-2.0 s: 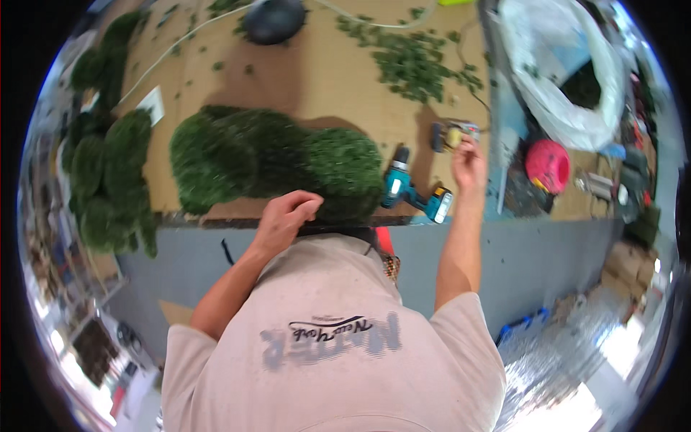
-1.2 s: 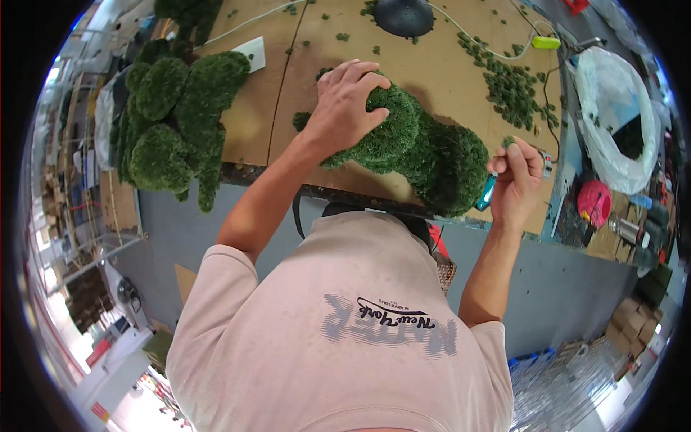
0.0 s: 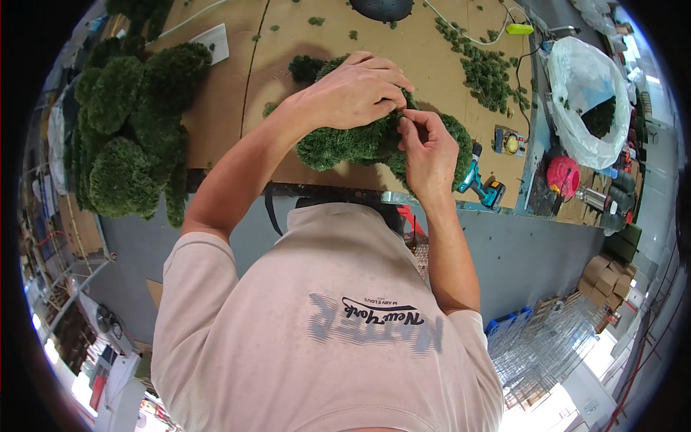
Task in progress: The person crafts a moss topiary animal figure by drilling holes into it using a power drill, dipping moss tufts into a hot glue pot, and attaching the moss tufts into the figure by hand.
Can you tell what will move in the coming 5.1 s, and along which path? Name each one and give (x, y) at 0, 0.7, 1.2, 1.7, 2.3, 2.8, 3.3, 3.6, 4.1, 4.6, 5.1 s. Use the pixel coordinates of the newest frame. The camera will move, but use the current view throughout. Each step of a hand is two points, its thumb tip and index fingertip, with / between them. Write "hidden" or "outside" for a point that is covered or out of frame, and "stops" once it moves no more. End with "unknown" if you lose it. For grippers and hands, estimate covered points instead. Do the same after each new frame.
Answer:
moss topiary dog figure: (373, 138) (375, 141) (375, 141) (375, 144) (371, 139) (368, 124) (372, 124) (373, 125) (373, 124) (374, 122) (379, 122)
left hand: (387, 104)/(393, 105) (393, 105)/(393, 107) (391, 105)/(393, 108) (388, 109)/(397, 100) (379, 106)/(401, 90) (332, 87)/(342, 57) (362, 86)/(356, 56) (360, 79)/(356, 54) (356, 71)/(345, 49) (358, 96)/(333, 48) (312, 81)/(315, 77)
right hand: (403, 123)/(404, 117) (405, 121)/(408, 117) (403, 122)/(407, 119) (402, 121)/(403, 118) (394, 117)/(404, 117) (397, 121)/(411, 120) (404, 122)/(418, 124) (405, 120)/(418, 121) (402, 116)/(412, 117) (405, 111)/(412, 114) (435, 117)/(439, 113)

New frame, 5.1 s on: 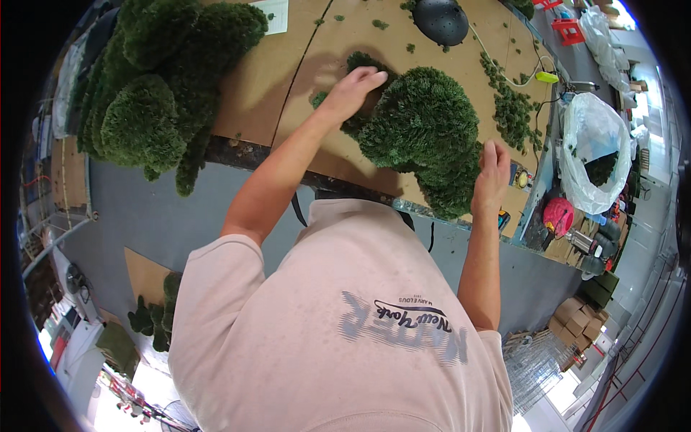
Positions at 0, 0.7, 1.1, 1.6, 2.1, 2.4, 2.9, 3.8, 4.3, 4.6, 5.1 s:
moss topiary dog figure: (423, 135) (438, 131) (434, 124) (444, 120) (442, 107) (444, 106) (465, 118) (465, 129) (432, 122) (427, 124) (423, 121)
teal cordless drill: (503, 218) (503, 218) (503, 218) (503, 218) (503, 218) (503, 218) (503, 218) (503, 218) (477, 202) (488, 206) (499, 107)
left hand: (384, 81)/(378, 77) (397, 90)/(413, 105) (386, 75)/(399, 83) (386, 49)/(402, 71) (393, 88)/(385, 76) (393, 91)/(387, 75) (455, 62)/(484, 30) (404, 62)/(402, 34) (382, 74)/(366, 47) (385, 77)/(367, 51) (392, 83)/(383, 58)
right hand: (483, 143)/(483, 140) (493, 110)/(474, 113) (484, 92)/(466, 99) (487, 91)/(468, 89) (463, 110)/(471, 100) (460, 106)/(468, 98) (455, 111)/(466, 102) (466, 127)/(474, 116) (472, 214)/(482, 199) (482, 216)/(491, 206) (492, 124)/(478, 124)

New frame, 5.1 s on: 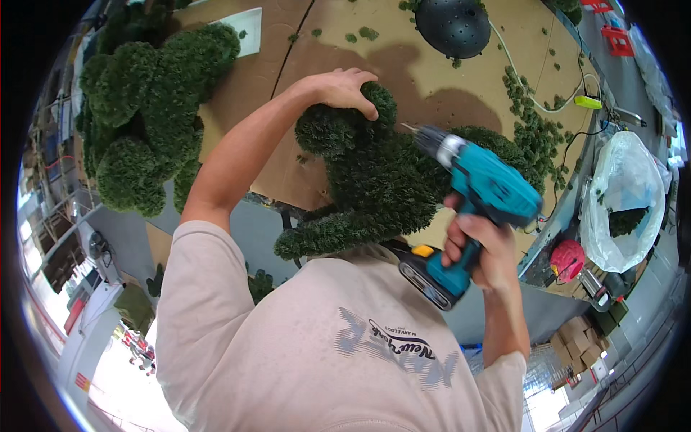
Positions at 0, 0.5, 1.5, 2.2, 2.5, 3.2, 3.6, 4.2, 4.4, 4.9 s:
moss topiary dog figure: (394, 178) (383, 177) (380, 179) (401, 160) stops
teal cordless drill: (475, 205) (429, 180) (408, 161) (492, 273) (453, 250) (443, 226) stops
small moss tuft: (302, 159) (302, 159) (302, 159) hidden hidden hidden (449, 255) (480, 251) (493, 244) (526, 232)
left hand: (370, 120)/(371, 78) (373, 120)/(370, 80) (380, 117)/(374, 82) (303, 154)/(299, 144) (286, 159)/(282, 154) (437, 255)/(435, 248) (444, 257)/(444, 255) (482, 255)/(476, 261) (479, 245)/(472, 251) (436, 236)/(426, 242)
right hand: (463, 220)/(452, 205) (412, 186)/(408, 181) (390, 165)/(397, 174) (472, 285)/(476, 272) (451, 261)/(460, 247) (429, 259)/(443, 242) (445, 261)/(448, 244) (479, 265)/(483, 252) (498, 251)/(495, 241) (526, 232)/(525, 232)

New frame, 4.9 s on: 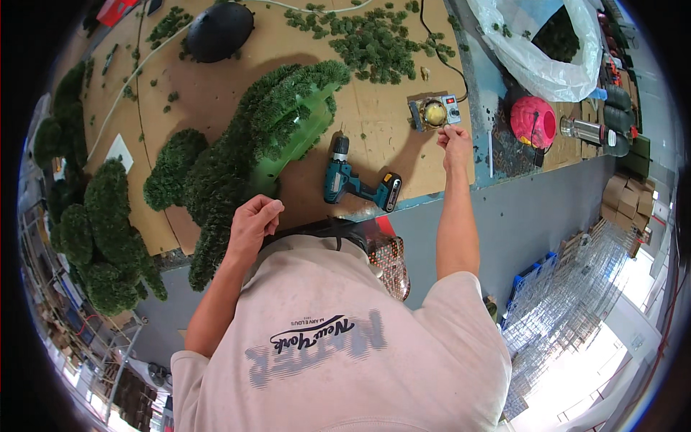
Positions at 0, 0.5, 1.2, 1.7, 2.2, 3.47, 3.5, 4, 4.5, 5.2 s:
moss topiary dog figure: (240, 151) (240, 151) (240, 151) (245, 169) (271, 176) (279, 182) (279, 182) (278, 180) (279, 172) (275, 170)
small moss tuft: (444, 126) (437, 122) (434, 116) (164, 136) (156, 163) (161, 168) (161, 168) (166, 165) hidden hidden
left hand: (278, 202)/(278, 212) (278, 202)/(279, 212) (278, 204)/(277, 214) (159, 153)/(151, 138) (193, 156)/(195, 129) (196, 152)/(201, 126) (196, 152)/(201, 126) (197, 150)/(201, 124) (197, 150)/(199, 125) (189, 146)/(191, 124)
right hand: (447, 126)/(448, 127) (438, 126)/(440, 124) (457, 112)/(457, 113) (241, 93)/(239, 87) (185, 147)/(189, 147) (192, 153)/(199, 150) (192, 153)/(198, 150) (194, 152)/(200, 150) (196, 153)/(202, 150) (200, 152)/(204, 150)

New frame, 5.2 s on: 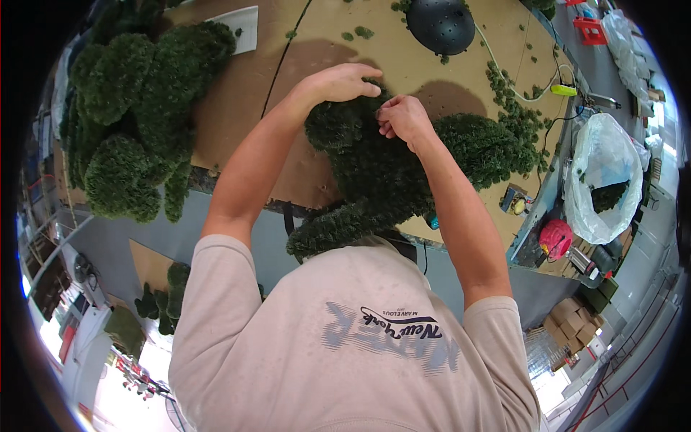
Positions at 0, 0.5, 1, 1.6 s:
moss topiary dog figure: (391, 167) (390, 166) (385, 165) (405, 167)
left hand: (372, 99)/(375, 77) (332, 72)/(335, 75) (327, 72)/(330, 86) (351, 64)/(352, 78)
right hand: (377, 115)/(381, 116) (374, 115)/(375, 120) (368, 114)/(375, 122) (437, 195)/(417, 196)

